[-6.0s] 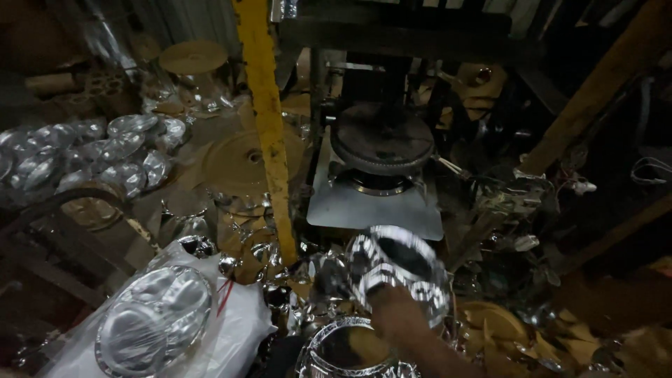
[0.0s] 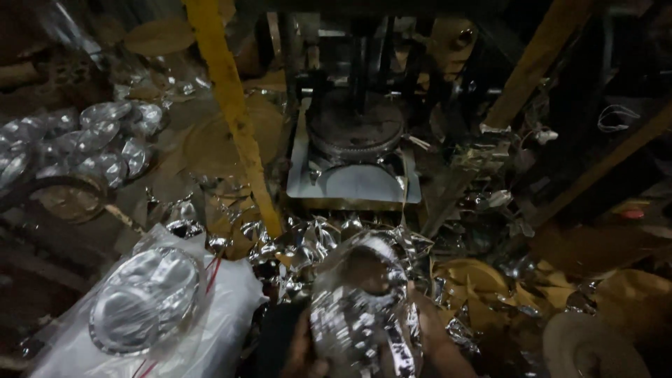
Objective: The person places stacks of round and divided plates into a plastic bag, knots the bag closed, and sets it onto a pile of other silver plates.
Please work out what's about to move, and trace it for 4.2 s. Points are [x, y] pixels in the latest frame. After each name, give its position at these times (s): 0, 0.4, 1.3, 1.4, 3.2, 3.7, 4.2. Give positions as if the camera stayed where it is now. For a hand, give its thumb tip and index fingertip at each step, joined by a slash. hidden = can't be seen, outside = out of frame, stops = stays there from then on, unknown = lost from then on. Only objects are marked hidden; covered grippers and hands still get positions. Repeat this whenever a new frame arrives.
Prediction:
stack of silver plates with brown undersides: [362, 310] [412, 301] [413, 307] [411, 307] [331, 353] [325, 343] [327, 344]
silver divided plate: hidden hidden hidden hidden [343, 159] [336, 173] [343, 239]
right hand: [415, 291]/[396, 297] [413, 323]/[395, 325] unknown

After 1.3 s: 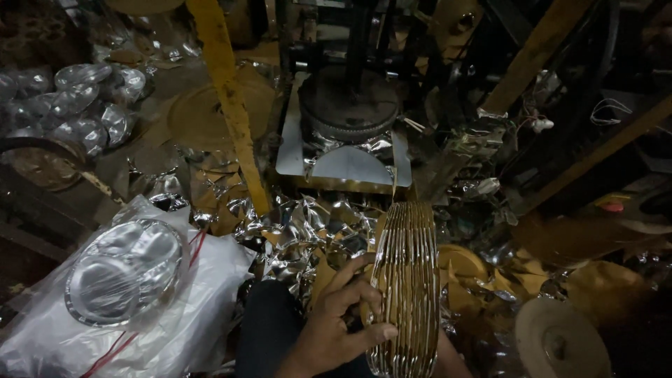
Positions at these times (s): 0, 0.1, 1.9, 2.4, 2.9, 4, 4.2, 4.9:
stack of silver plates with brown undersides: [405, 291] [403, 291] [321, 333] [315, 323] [317, 325] [310, 330] stops
silver divided plate: hidden hidden [339, 139] [331, 153] [337, 221] [308, 237] [310, 236] [296, 237]
left hand: [391, 328]/[377, 313] [385, 326]/[372, 312] [276, 323]/[257, 297] unknown

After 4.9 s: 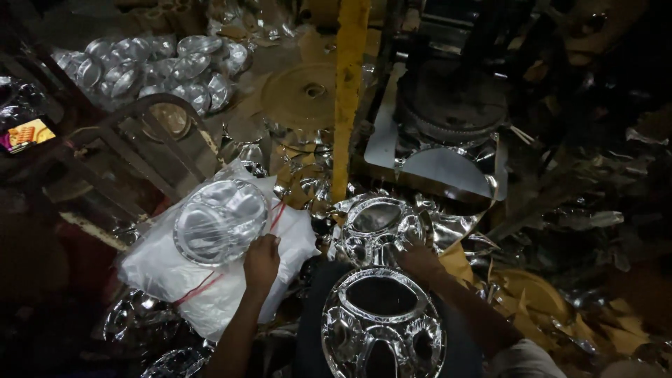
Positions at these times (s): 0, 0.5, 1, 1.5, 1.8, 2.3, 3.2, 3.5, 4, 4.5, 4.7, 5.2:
stack of silver plates with brown undersides: [382, 325] [382, 325] [382, 325] [382, 325] [382, 325] [382, 325] [382, 325] [382, 325] [379, 273] [385, 339] [371, 339] [357, 324]
clear plastic bag: [292, 239] [290, 239] [340, 256] [299, 271] [286, 292] [355, 316] [361, 232] [360, 269] [379, 265] [389, 322] [368, 321] [356, 327]
silver divided plate: hidden hidden hidden [436, 126] [426, 169] [402, 247] stops
left hand: [276, 241]/[273, 242] [302, 254]/[299, 255] [345, 265]/[340, 268] [223, 261]/[220, 252] [217, 284]/[206, 275] [330, 261]/[334, 236] [306, 223]/[320, 231] [318, 276]/[317, 280] [328, 312]/[328, 286] [354, 337]/[348, 325] [316, 322]/[318, 329] [270, 334]/[271, 316]
right hand: [409, 261]/[397, 252] [374, 249]/[369, 234] [373, 241]/[376, 246] [409, 180]/[418, 170] [419, 222]/[413, 209] [367, 274]/[376, 217] [412, 229]/[405, 242] [394, 295]/[395, 289] [453, 253]/[440, 247] [393, 281]/[396, 269] [402, 295]/[404, 280] [428, 346]/[418, 340]

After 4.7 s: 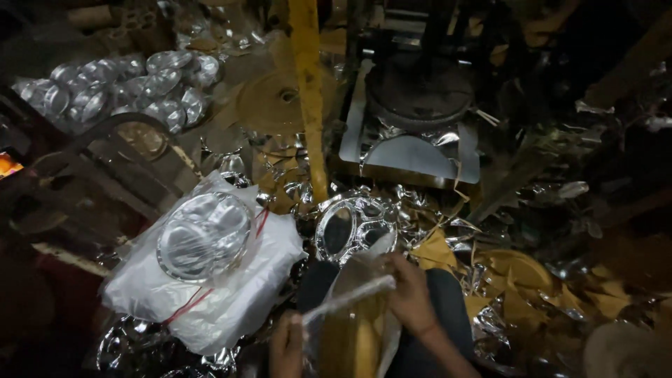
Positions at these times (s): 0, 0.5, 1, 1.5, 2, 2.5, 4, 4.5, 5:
stack of silver plates with brown undersides: [355, 325] [344, 315] [341, 298] [348, 265] [323, 313] [337, 318] [341, 337] [348, 322] [322, 367]
clear plastic bag: [352, 310] [344, 319] [337, 296] [345, 270] [323, 313] [338, 318] [342, 335] [352, 320] [328, 363]
silver divided plate: hidden hidden [404, 128] [404, 128] [404, 145] [375, 222] [341, 228] stops
left hand: [303, 319]/[306, 326] [258, 338]/[257, 320] [265, 255]/[257, 259] [377, 254]/[380, 253] [327, 305]/[323, 303] [344, 302]/[341, 302] [352, 294]/[349, 294] [347, 289]/[343, 286] [339, 334]/[332, 332]
right hand: [379, 279]/[379, 263] [415, 328]/[406, 323] [372, 341]/[369, 328] [360, 281]/[371, 269] [382, 204]/[393, 172] [384, 260]/[382, 253] [362, 316]/[360, 298] [372, 336]/[368, 333] [356, 329]/[347, 313]

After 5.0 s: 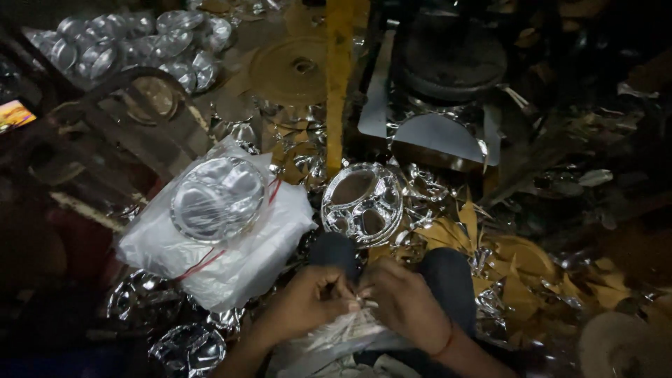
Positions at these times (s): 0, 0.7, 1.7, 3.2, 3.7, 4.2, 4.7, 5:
stack of silver plates with brown undersides: [341, 338] [340, 342] [386, 333] [366, 328] [364, 325] [364, 326] [368, 315] [353, 306]
clear plastic bag: [341, 334] [340, 340] [381, 330] [366, 328] [364, 325] [364, 326] [368, 315] [353, 304]
silver divided plate: hidden hidden [426, 168] [412, 223] stops
left hand: [353, 307]/[346, 304] [351, 323]/[347, 311] [335, 372]/[326, 374] [364, 308]/[364, 307] [365, 304]/[367, 299] [366, 303]/[367, 301] [355, 335]/[358, 300] [314, 299]/[312, 280]
right hand: [371, 304]/[363, 288] [365, 294]/[365, 296] [405, 223]/[405, 211] [387, 310]/[379, 294] [388, 315]/[384, 289] [384, 301]/[383, 295] [390, 300]/[389, 300] [417, 271]/[420, 262]

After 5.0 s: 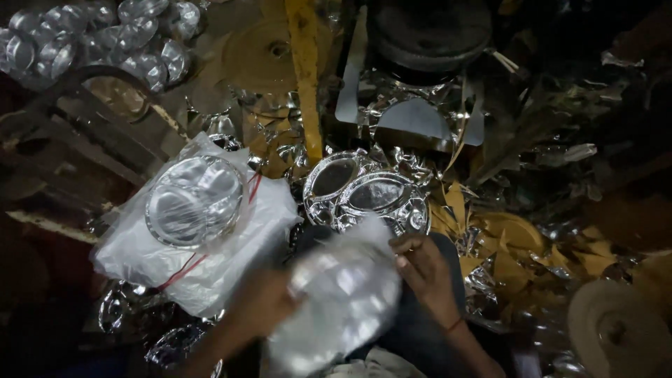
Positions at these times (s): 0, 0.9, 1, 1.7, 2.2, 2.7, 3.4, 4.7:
silver divided plate: [338, 185] [338, 185] [338, 185] [340, 193] [341, 196] [353, 183] hidden hidden
silver divided plate: [382, 208] [374, 222] [372, 223] hidden hidden hidden hidden hidden
silver divided plate: hidden [403, 100] [403, 100] [330, 203] [228, 228] [250, 218] [329, 274] [255, 263]
left hand: [296, 296]/[293, 277] [338, 216]/[320, 201] [337, 224]/[325, 210] [283, 221]/[273, 199] [207, 272]/[208, 265] [235, 258]/[241, 250] [286, 287]/[278, 274] [227, 316]/[223, 298]
right hand: [396, 262]/[399, 252] [411, 180]/[424, 162] [404, 170]/[413, 146] [349, 248]/[335, 240] [360, 213]/[384, 202] [368, 219]/[369, 211] [360, 300]/[354, 294] [361, 222]/[368, 217]

